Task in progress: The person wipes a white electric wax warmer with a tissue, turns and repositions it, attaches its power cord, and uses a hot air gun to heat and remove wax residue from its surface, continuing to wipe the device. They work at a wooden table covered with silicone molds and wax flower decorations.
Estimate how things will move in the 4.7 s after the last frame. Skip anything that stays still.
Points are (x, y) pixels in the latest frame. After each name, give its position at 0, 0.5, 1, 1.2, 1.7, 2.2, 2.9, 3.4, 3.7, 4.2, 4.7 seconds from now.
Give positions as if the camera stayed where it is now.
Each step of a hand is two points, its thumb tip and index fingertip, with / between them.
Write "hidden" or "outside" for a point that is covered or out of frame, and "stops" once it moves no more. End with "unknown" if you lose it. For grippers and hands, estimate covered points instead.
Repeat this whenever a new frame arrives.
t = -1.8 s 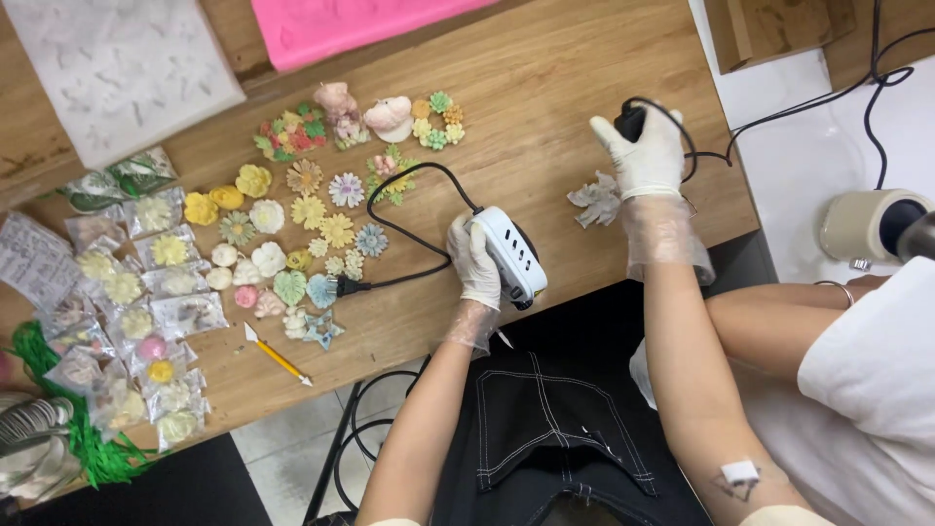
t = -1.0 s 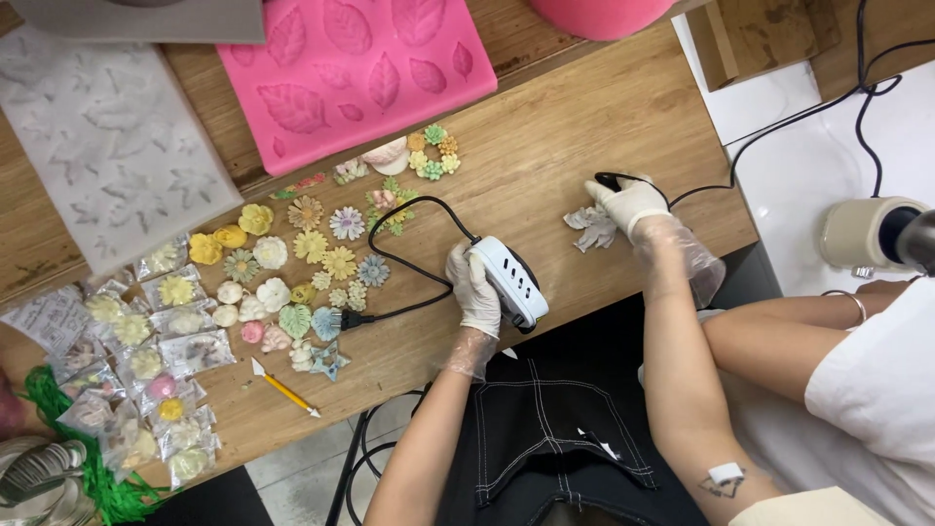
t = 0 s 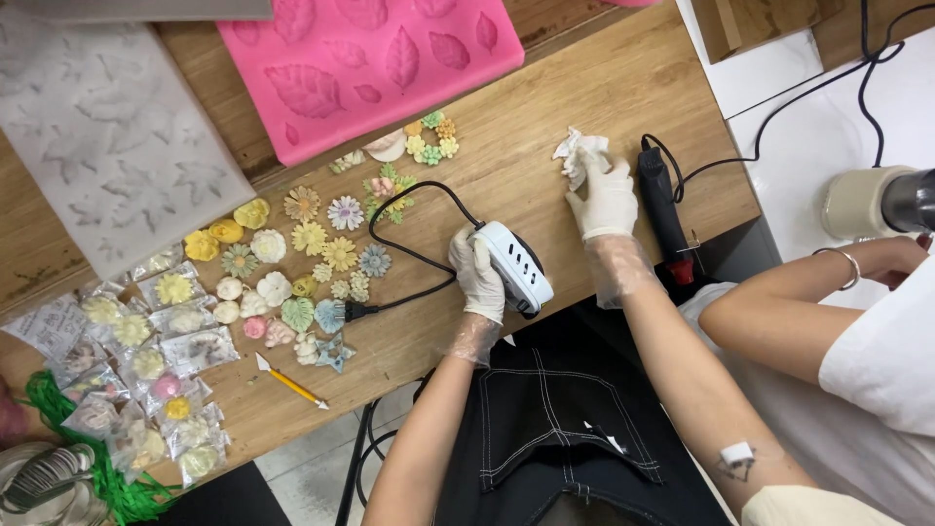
white electric wax warmer: (513, 267) (514, 271) (504, 257) (509, 264) (511, 265) (501, 258) (512, 262) (539, 263) (529, 253) (509, 244) (510, 223)
crumpled white tissue: (579, 153) (560, 186) (479, 258) (500, 283) (511, 282) (479, 251) (475, 251) (560, 224) (566, 272) (563, 270) (558, 225)
left hand: (480, 243)/(474, 231) (483, 243)/(476, 231) (483, 242)/(469, 228) (485, 241)/(471, 228) (488, 239)/(481, 227) (478, 242)/(476, 230) (489, 246)/(487, 235) (515, 243)/(500, 244) (536, 231)/(500, 229) (556, 273)/(533, 253) (538, 269)/(514, 244)
right hand: (567, 194)/(587, 159) (552, 197)/(569, 170) (497, 269)/(501, 261) (514, 289)/(517, 283) (516, 291)/(517, 282) (499, 272)/(487, 251) (506, 284)/(487, 262) (581, 243)/(571, 236) (582, 269)/(574, 262) (562, 262)/(554, 255) (541, 242)/(535, 242)

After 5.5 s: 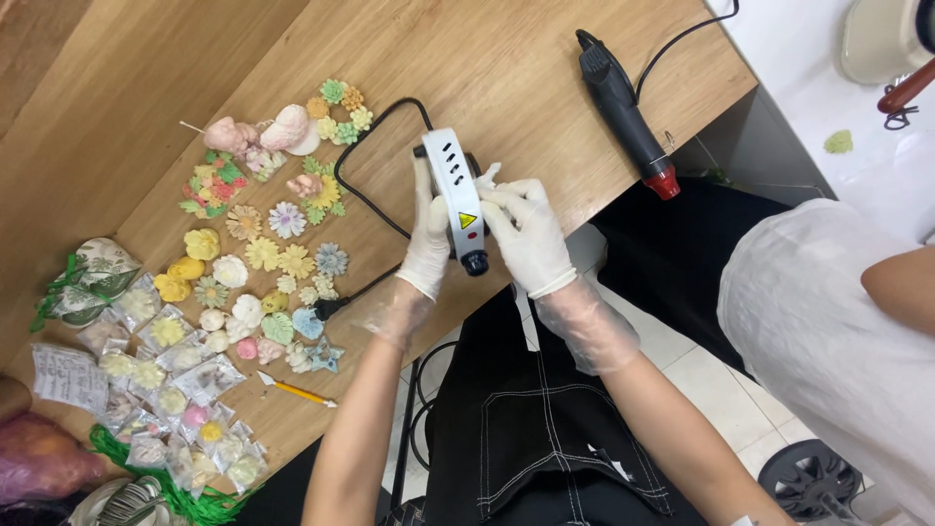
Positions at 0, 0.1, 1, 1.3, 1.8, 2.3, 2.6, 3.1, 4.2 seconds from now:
white electric wax warmer: (457, 197) (459, 216) (474, 275) (472, 273) (462, 276) (462, 274) stops
crumpled white tissue: (486, 178) (488, 189) (494, 254) (460, 260) (493, 236) (498, 268) (485, 245) (487, 239) (532, 237)
left hand: (471, 200)/(429, 138) (446, 199)/(436, 161) (462, 260)/(470, 269) (463, 252)/(471, 259) (489, 233)/(493, 246) (481, 240)/(480, 252) (479, 240)/(479, 250) (481, 242)/(482, 251) (496, 239)/(490, 251)
right hand: (487, 211)/(484, 195) (487, 215)/(483, 200) (503, 264)/(497, 251) (465, 265)/(469, 246) (498, 242)/(506, 241) (499, 275)/(505, 266) (488, 248)/(485, 236) (486, 246)/(484, 236) (520, 235)/(522, 242)

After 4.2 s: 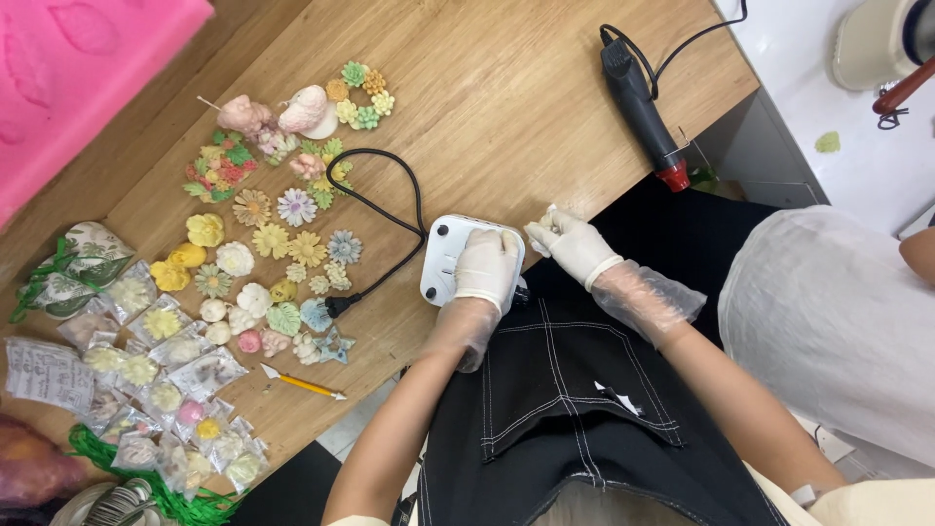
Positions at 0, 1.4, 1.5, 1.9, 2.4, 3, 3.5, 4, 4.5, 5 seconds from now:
white electric wax warmer: (470, 264) (480, 264) (480, 261) (481, 264) (480, 261) (488, 266) (484, 270) (497, 222) (531, 201) (538, 186)
crumpled white tissue: (544, 229) (488, 230) (490, 228) (527, 255) (523, 257) (531, 283) (491, 240) (588, 248) (677, 148) (588, 179)
left hand: (508, 232)/(503, 246) (525, 292)/(454, 222) (525, 293)/(454, 223) (523, 297)/(455, 225) (524, 296)/(453, 227) (523, 306)/(462, 231) (520, 306)/(466, 227) (549, 258)/(471, 194) (589, 207)/(489, 165) (592, 189)/(496, 158)
right hand: (532, 227)/(534, 235) (499, 238)/(493, 229) (504, 238)/(497, 230) (529, 268)/(523, 259) (522, 266)/(524, 262) (527, 287)/(530, 285) (506, 250)/(505, 245) (596, 250)/(587, 241) (701, 139)/(683, 127) (598, 172)/(588, 173)

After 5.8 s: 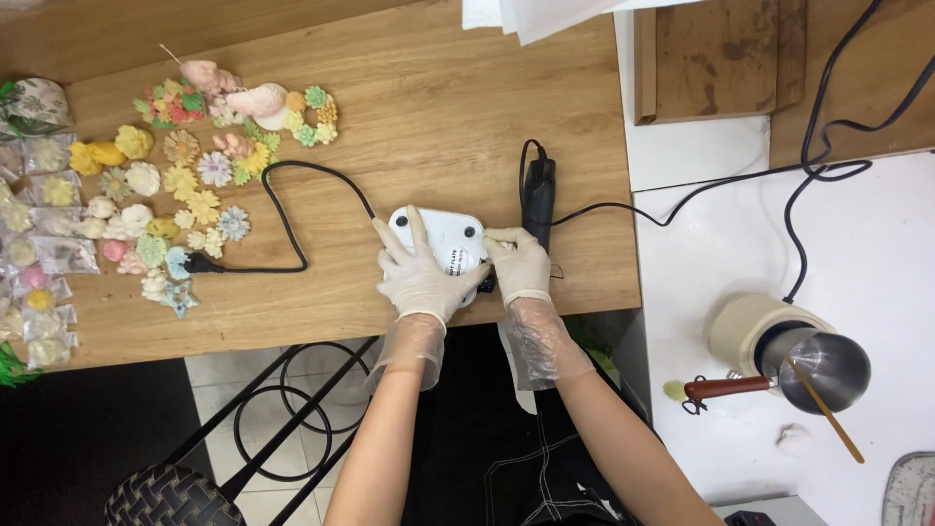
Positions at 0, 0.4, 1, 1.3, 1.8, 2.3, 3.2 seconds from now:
white electric wax warmer: (437, 251) (440, 250) (424, 248) (421, 245) (421, 254) (416, 258) (407, 256)
crumpled white tissue: (489, 245) (489, 262) (479, 260) (470, 242) (469, 247) (453, 300) (449, 287)
left hand: (491, 273)/(408, 207) (485, 286)/(413, 203) (447, 301)/(420, 201) (438, 303)/(424, 199) (437, 306)/(423, 205) (432, 318)/(421, 205) (432, 318)/(401, 199)
right hand: (486, 242)/(489, 238) (486, 255)/(490, 249) (478, 244)/(480, 243) (464, 243)/(467, 241) (462, 242)/(463, 242) (457, 290)/(458, 298) (456, 273)/(458, 283)

